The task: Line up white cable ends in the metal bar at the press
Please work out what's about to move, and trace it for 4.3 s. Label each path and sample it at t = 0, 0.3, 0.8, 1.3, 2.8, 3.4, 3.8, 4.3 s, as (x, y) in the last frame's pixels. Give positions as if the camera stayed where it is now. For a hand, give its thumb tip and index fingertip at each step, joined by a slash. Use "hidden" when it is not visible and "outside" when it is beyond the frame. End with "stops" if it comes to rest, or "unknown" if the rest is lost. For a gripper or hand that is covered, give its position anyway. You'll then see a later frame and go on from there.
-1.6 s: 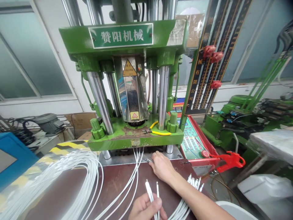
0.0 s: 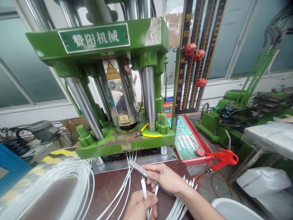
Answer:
slotted metal bar: (150, 177) (150, 177) (155, 175) (154, 175) (149, 183) stops
bunch of white cables: (148, 197) (149, 198) (150, 198) (149, 197) (151, 205) stops
left hand: (157, 196)/(157, 203) (157, 195)/(157, 205) (152, 187)/(150, 196) (152, 191)/(153, 199) (149, 194)/(148, 200) (148, 195)/(148, 203) (145, 194)/(148, 198) (143, 186)/(144, 195)
right hand: (148, 173)/(142, 167) (147, 174)/(141, 167) (151, 168)/(145, 163) (150, 169)/(145, 164) (151, 183)/(144, 178) (151, 190)/(144, 180) (150, 190)/(144, 179) (153, 191)/(144, 178)

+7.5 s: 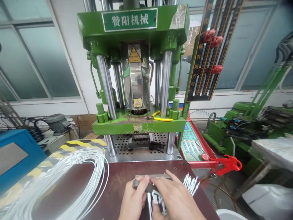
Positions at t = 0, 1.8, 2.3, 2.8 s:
slotted metal bar: hidden hidden (135, 180) (151, 176)
slotted metal bar: (152, 179) hidden (145, 161) (149, 159)
white cables with molded ends: (155, 203) (16, 164) hidden hidden
left hand: (148, 175)/(150, 188) (42, 158)/(51, 164) (123, 175)/(123, 178) (138, 181)/(139, 178)

